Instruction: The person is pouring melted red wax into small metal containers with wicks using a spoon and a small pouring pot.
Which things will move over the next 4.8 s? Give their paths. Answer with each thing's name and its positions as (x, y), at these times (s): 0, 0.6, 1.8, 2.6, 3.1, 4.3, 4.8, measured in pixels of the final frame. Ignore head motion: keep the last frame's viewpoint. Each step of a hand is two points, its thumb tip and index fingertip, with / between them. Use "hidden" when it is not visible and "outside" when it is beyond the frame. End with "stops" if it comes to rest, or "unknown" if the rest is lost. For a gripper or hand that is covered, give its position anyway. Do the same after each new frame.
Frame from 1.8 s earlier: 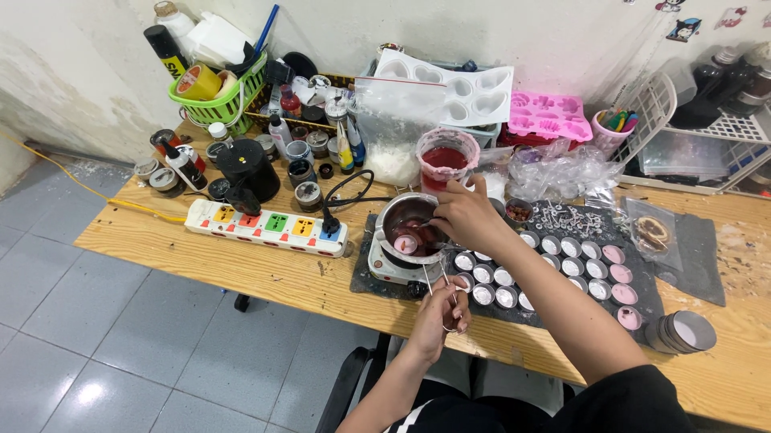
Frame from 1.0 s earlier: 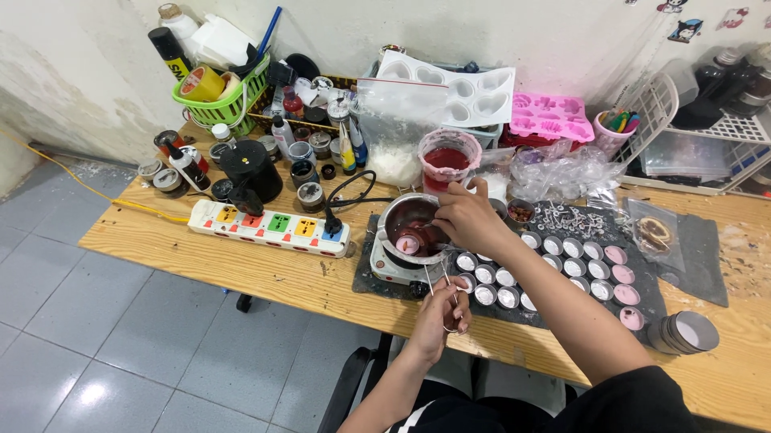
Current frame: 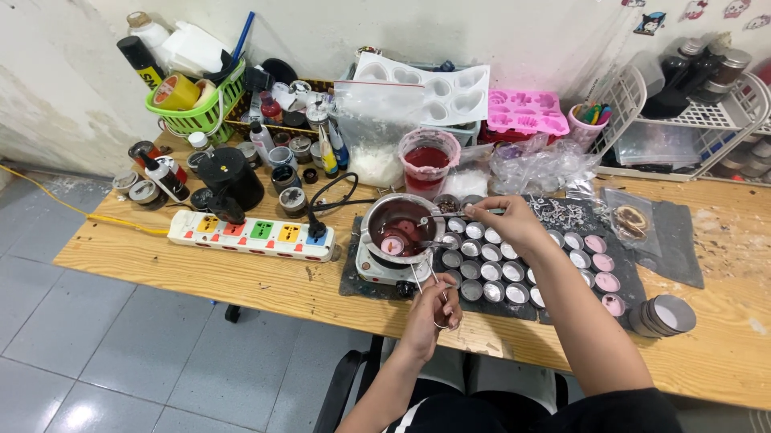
metal spoon: (432, 244) (432, 244) (432, 244) (428, 242) (429, 224) (426, 231) (428, 236)
metal tweezers: (455, 214) (552, 213) (561, 271) (549, 286) stops
metal tealight tin: (393, 245) (393, 245) (393, 245) (393, 245) (393, 245) (422, 235) (424, 241)
right hand: (467, 212)/(468, 218) (556, 210)/(555, 208) (560, 260)/(562, 258) (440, 254)/(439, 236) (458, 235)/(453, 223) (452, 248)/(440, 234) (458, 250)/(449, 240)

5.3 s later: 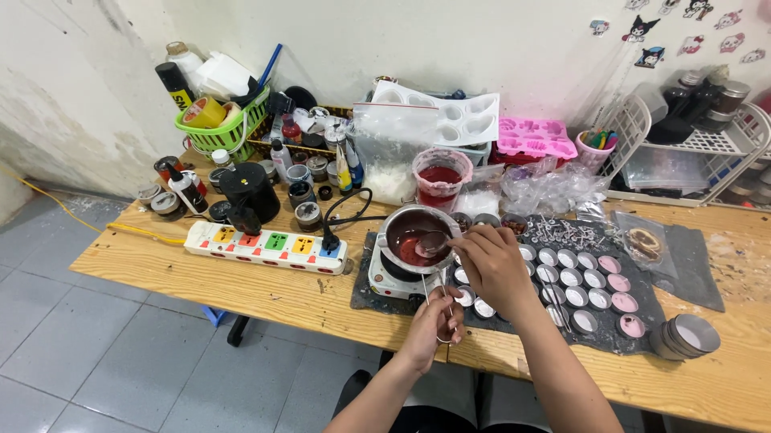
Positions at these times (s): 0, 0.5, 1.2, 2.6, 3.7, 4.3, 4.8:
small metal melting pot with wire handle: (419, 239) (419, 245) (409, 251) stops
metal spoon: (435, 244) (430, 250) (415, 265) (421, 268) (426, 260) (423, 259) (419, 260)
metal tealight tin: (429, 248) (424, 253) (402, 261) (412, 269) (420, 263) (416, 260) (411, 260)
left hand: (446, 297)/(459, 299) (440, 300)/(455, 299) (421, 308)/(439, 306) stops
right hand: (457, 253)/(452, 243) (447, 267)/(439, 257) (438, 278)/(431, 267) (447, 282)/(437, 273) (445, 287)/(438, 275) (441, 284)/(436, 270) (442, 285)/(433, 269)

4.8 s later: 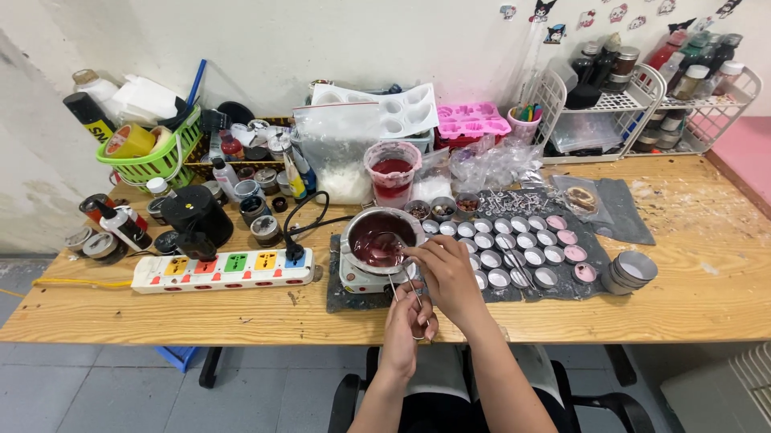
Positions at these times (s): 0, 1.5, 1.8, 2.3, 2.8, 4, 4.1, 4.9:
right hand: (419, 264)/(408, 250) (413, 258)/(408, 248) (421, 258)/(413, 250) (422, 260)/(413, 253) (419, 261)/(411, 247) (413, 263)/(407, 251) (413, 265)/(408, 253) (438, 232)/(430, 231)

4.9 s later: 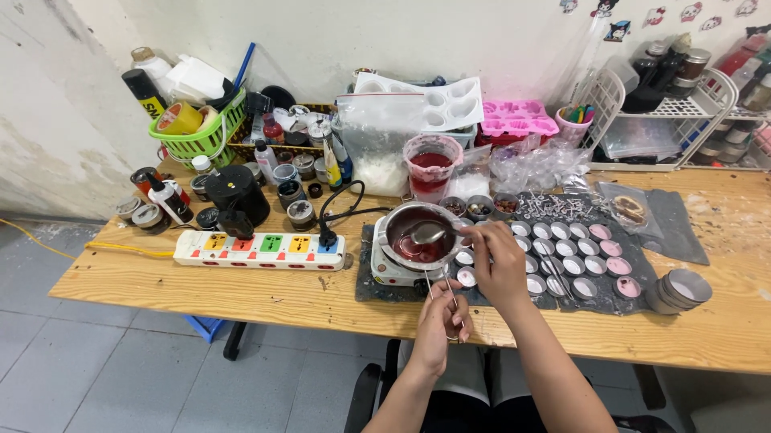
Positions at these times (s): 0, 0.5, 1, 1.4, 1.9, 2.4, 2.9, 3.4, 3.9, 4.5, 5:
metal spoon: (438, 232) (442, 248) (440, 234) (450, 245) stops
metal tweezers: (557, 273) (557, 273) (557, 273) (557, 273) (552, 263) (541, 235) (432, 231) (426, 229) (422, 227) (423, 229) (427, 232)
metal tealight tin: (417, 247) (412, 249) (417, 234) (416, 239) (416, 239) (416, 239) (410, 240) (409, 240) (403, 239) (404, 244) (421, 240)
right hand: (476, 231)/(467, 228) (462, 237)/(457, 239) (470, 226)/(462, 225) (472, 236)/(476, 220) (547, 266)/(560, 263) (536, 234)/(540, 229) (444, 233)/(443, 223) (439, 230)/(438, 220) (437, 224)/(437, 218) (432, 228)/(441, 218) (444, 235)/(442, 232)

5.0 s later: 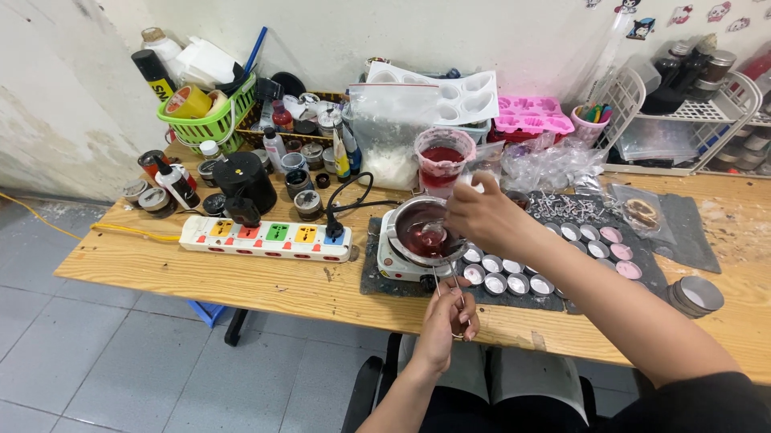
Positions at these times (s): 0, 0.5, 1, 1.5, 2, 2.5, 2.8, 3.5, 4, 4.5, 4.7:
metal tweezers: (440, 225) (481, 244) (442, 233) (457, 243) (482, 260) (488, 259) (487, 257) (492, 257) (485, 248) (486, 215) (490, 207)
metal tealight tin: (432, 233) (428, 237) (422, 236) (429, 243) (446, 246) (457, 246) (457, 243) (460, 245) (456, 244) (462, 224) (467, 216)
right hand: (456, 229)/(453, 225) (489, 260)/(487, 248) (442, 235)/(460, 232) (463, 252)/(467, 247) (492, 271)/(498, 267) (498, 270)/(501, 267) (497, 268)/(500, 266) (500, 268)/(506, 265) (493, 254)/(500, 250) (486, 221)/(498, 223) (494, 213)/(504, 217)

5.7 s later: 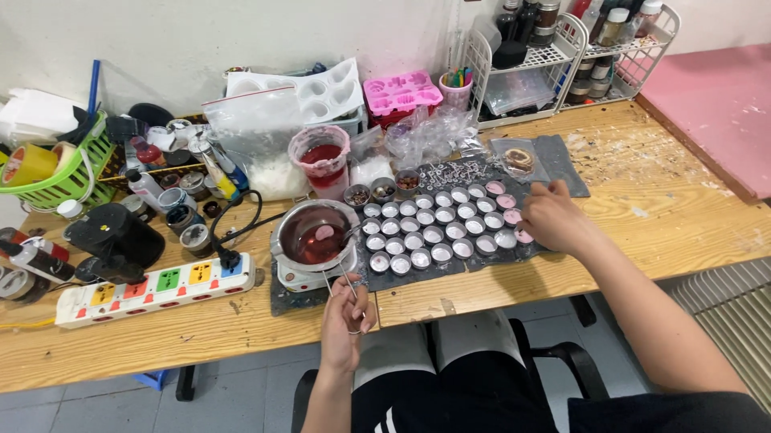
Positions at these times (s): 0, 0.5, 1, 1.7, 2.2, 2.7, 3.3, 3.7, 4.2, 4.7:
metal spoon: (351, 232) (351, 232) (351, 232) (351, 232) (351, 232) (351, 232) (351, 232) (351, 232) (333, 241) (338, 229)
metal tweezers: (471, 217) (520, 220) (508, 223) (507, 166) (437, 149) (311, 227) (431, 241) (405, 242) hidden hidden
tealight tin with pink wax: (495, 188) (495, 188) (495, 188) (494, 189) (399, 178) (303, 253) (302, 252) (302, 252) (299, 264) (298, 264)
right hand: (519, 227)/(535, 230) (511, 232)/(525, 231) (501, 232)/(506, 225) (509, 163)/(514, 159) (437, 145)/(437, 135) (306, 239)/(303, 225) (427, 239)/(435, 233) (409, 249)/(416, 245) (347, 225)/(342, 222) (360, 210)/(354, 212)

